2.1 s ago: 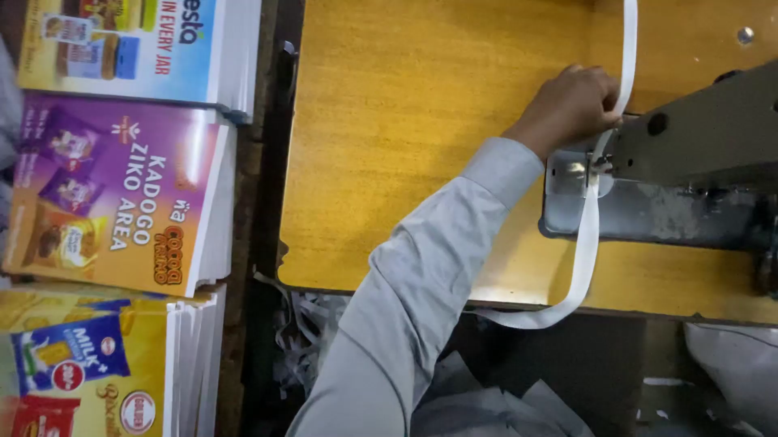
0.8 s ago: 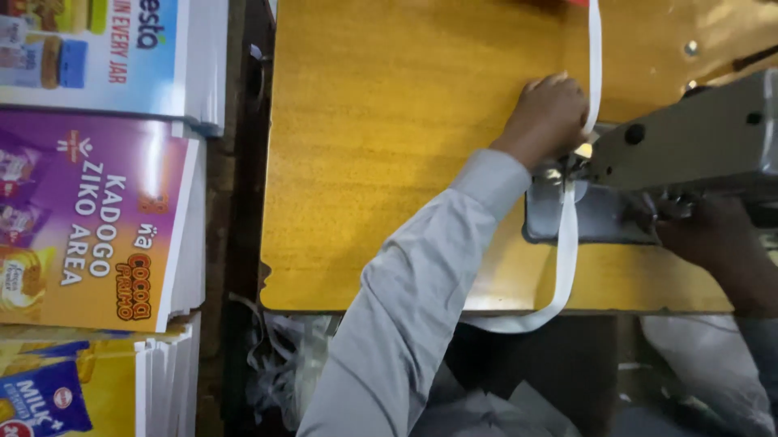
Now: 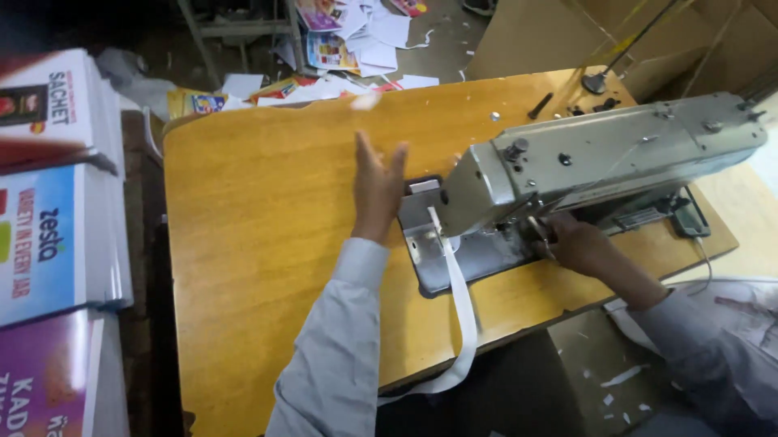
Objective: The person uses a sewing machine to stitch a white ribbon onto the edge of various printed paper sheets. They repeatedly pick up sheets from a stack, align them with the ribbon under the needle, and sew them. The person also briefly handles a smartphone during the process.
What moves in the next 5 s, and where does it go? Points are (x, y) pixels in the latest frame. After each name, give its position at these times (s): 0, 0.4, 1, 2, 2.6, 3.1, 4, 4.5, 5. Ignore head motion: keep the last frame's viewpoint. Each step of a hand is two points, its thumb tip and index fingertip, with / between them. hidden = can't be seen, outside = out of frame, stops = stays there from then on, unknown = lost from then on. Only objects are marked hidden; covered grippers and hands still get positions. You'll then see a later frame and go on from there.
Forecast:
long white ribbon: (464, 310) (464, 310) (460, 320) (444, 355) (482, 343) (481, 338) (475, 327) (482, 340) (478, 335)
metal scissors: (537, 233) (575, 223) (588, 247) stops
left hand: (411, 147)/(362, 130) (424, 176)/(396, 151) (490, 308)/(460, 293) outside outside (453, 302)/(473, 277) (479, 313)/(467, 287) (495, 337)/(477, 313) (483, 325)/(472, 306)
right hand: (539, 242)/(548, 232) (571, 243)/(589, 228) (747, 236)/outside (472, 337)/(458, 321) (501, 373)/(490, 332) (501, 371)/(493, 336) (502, 373)/(489, 342) (504, 380)/(491, 350) (503, 372)/(491, 344)

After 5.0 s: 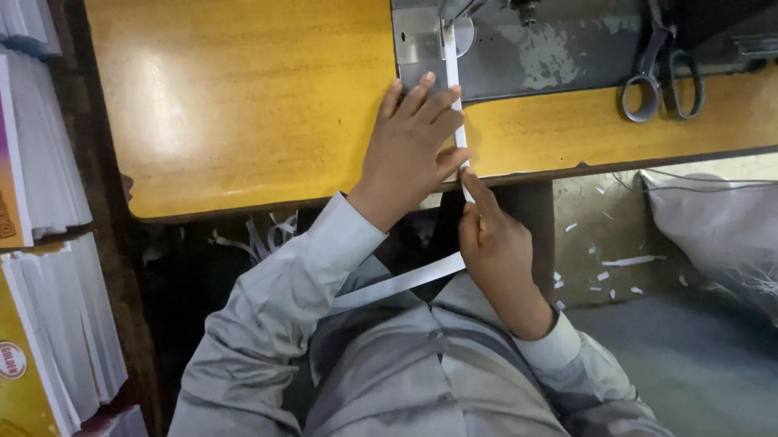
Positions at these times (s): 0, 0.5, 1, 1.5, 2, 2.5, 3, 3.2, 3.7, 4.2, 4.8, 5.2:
long white ribbon: (464, 170) (463, 140) (459, 120) (466, 168) (468, 154) (476, 142) (472, 144) (473, 153) (468, 183) (471, 190) (471, 187) (466, 174)
red Sachet printed sheet: outside outside outside outside outside outside outside outside (365, 137) (376, 157) (377, 128) (375, 134)
left hand: (467, 153)/(459, 126) (468, 124)/(458, 94) (447, 108)/(458, 100) (471, 119)/(459, 94) (387, 120)/(398, 87) outside outside outside (439, 214)/(436, 207) (460, 215)/(454, 211) (454, 171)/(452, 141) (460, 154)/(461, 124)
right hand: (473, 209)/(469, 177) (474, 178)/(466, 148) (468, 152)/(460, 119) (473, 203)/(472, 169) (476, 212)/(474, 179) (481, 200)/(479, 172) (473, 199)/(474, 170) (478, 216)/(483, 185) (472, 213)/(474, 176) (479, 214)/(478, 175) (476, 218)/(476, 178) (473, 225)/(465, 184)

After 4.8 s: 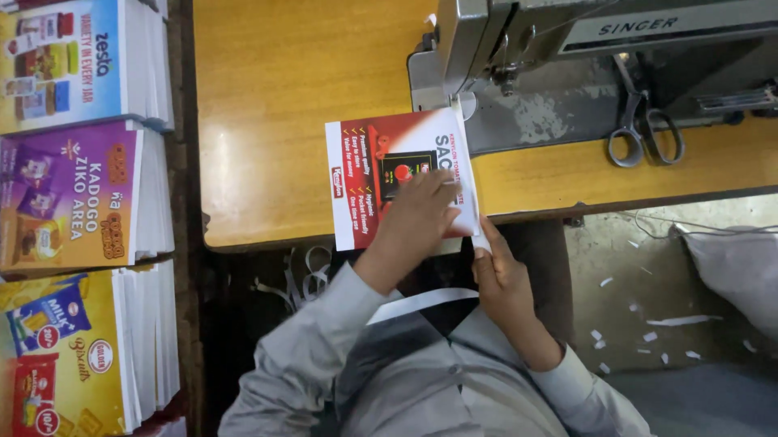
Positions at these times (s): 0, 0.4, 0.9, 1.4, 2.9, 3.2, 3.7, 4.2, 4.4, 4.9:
long white ribbon: (478, 225) (472, 214) (465, 208) (464, 209) (461, 155) (463, 172) (464, 196) (468, 201) (465, 196) (464, 190)
red Sachet printed sheet: (399, 178) (396, 182) (392, 178) (390, 166) (378, 94) (377, 97) (378, 106) (380, 95) (381, 91) (378, 62)
left hand: (463, 213)/(461, 188) (466, 198)/(466, 174) (478, 205)/(462, 161) (478, 196)/(460, 155) (456, 148)/(458, 133) (446, 156)/(457, 148) (472, 169)/(451, 151) (471, 192)/(462, 159) (472, 184)/(460, 153) (469, 157)/(457, 128)
right hand: (483, 251)/(482, 218) (481, 257)/(472, 222) (472, 258)/(462, 224) (470, 248)/(463, 215) (464, 166)/(462, 145) (467, 188)/(465, 164) (475, 239)/(470, 211) (469, 241)/(464, 210) (472, 238)/(464, 209) (468, 227)/(467, 200)

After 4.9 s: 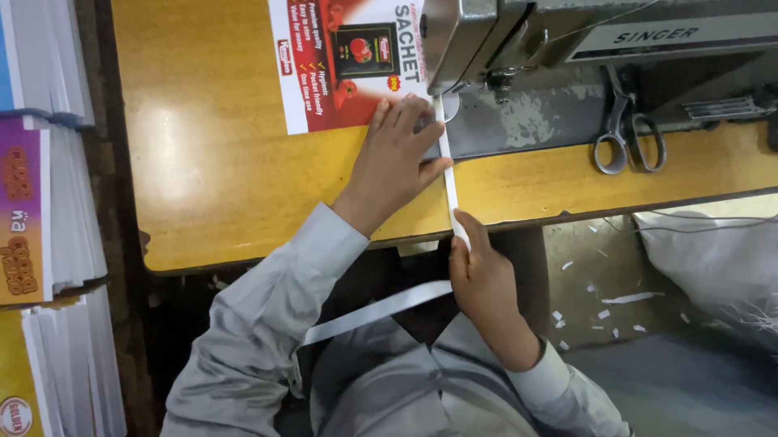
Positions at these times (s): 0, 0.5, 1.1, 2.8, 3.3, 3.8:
long white ribbon: (452, 200) (453, 212) (449, 186) (456, 213) (468, 253) (465, 252)
red Sachet printed sheet: (353, 53) (338, 56) (355, 96) stops
blue and yellow Zesta printed sheet: outside outside outside (257, 188) (379, 208) (377, 201)
left hand: (456, 164)/(442, 129) (448, 162)/(436, 133) (447, 246)/(454, 226) (317, 214)/(311, 220) (452, 283)/(441, 261) (439, 212)/(436, 195)
right hand: (457, 241)/(455, 212) (469, 269)/(465, 240) (469, 266)/(463, 232) (464, 269)/(461, 238) (481, 274)/(471, 241) (473, 278)/(469, 244)

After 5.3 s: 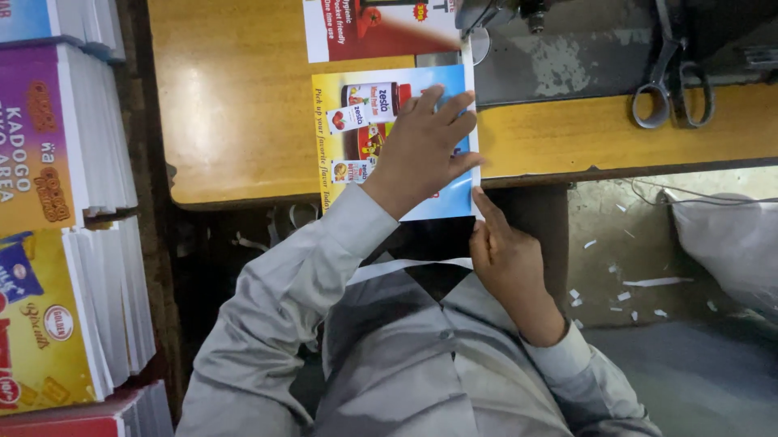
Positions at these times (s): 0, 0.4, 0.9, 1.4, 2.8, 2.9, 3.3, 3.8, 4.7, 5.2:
long white ribbon: (477, 182) (475, 169) (477, 174) (475, 159) (475, 124) (470, 121) (470, 116) (479, 164) (480, 163) (471, 159)
blue and yellow Zesta printed sheet: (394, 143) (391, 128) (390, 109) (388, 103) (382, 32) (376, 31) (375, 18) (378, 18) (385, 23) (377, 9)
left hand: (482, 160)/(472, 118) (479, 145)/(468, 106) (478, 126)/(468, 95) (478, 137)/(469, 102) (459, 109)/(471, 99) (457, 106)/(466, 97) (458, 94)/(462, 85) (472, 117)/(476, 97) (492, 157)/(482, 126) (484, 147)/(468, 113)
right hand: (482, 225)/(479, 192) (479, 217)/(479, 183) (480, 201)/(484, 173) (482, 200)/(476, 171) (480, 135)/(472, 114) (473, 135)/(467, 113) (474, 138)/(470, 116) (481, 198)/(488, 164) (479, 208)/(476, 172) (475, 201)/(469, 167)

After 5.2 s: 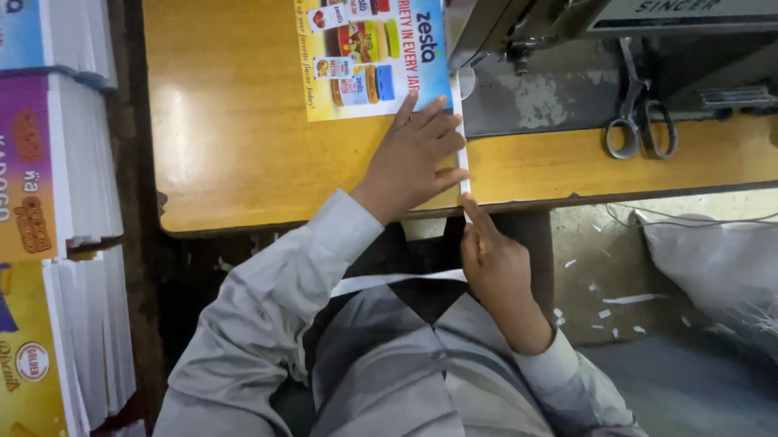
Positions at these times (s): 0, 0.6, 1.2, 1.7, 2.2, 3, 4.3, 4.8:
long white ribbon: (466, 188) (470, 191) (468, 170) (474, 178) (472, 175) (468, 199) (474, 207) (476, 194)
blue and yellow Zesta printed sheet: (374, 49) (372, 23) (370, 16) stops
purple Kadogo printed sheet: (24, 168) (24, 168) (24, 168) (24, 168) (4, 150) (371, 174) (386, 175) (361, 164)
left hand: (478, 177)/(461, 144) (475, 155)/(462, 124) (475, 206)/(477, 187) (371, 167)/(374, 134) (85, 186)/(52, 189) (421, 180)/(425, 192) (461, 186)/(461, 163) (455, 180)/(472, 142)
right hand: (470, 228)/(463, 196) (473, 231)/(473, 196) (480, 246)/(480, 212) (486, 240)/(482, 208) (487, 239)/(483, 213) (475, 248)/(475, 210) (484, 256)/(479, 214) (478, 255)/(486, 246)

